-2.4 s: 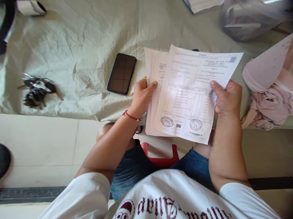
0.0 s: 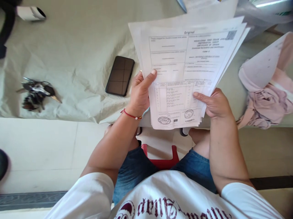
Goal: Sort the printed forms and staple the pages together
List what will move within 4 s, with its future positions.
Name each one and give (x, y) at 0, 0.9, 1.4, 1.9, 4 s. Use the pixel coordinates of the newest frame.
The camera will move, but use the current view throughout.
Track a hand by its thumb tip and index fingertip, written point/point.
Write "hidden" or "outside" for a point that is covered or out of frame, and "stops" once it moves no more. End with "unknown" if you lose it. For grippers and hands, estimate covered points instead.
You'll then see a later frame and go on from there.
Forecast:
stack of printed forms: (183, 73) (226, 76) (250, 56) (249, 28) (224, 33)
left hand: (158, 68)/(159, 70) (178, 102)/(172, 87) (187, 101)/(180, 95) (181, 92)/(176, 92) unknown
right hand: (193, 95)/(194, 86) (213, 96)/(220, 80) (206, 100)/(213, 81) (214, 88)/(211, 80) (204, 89)/(202, 71)

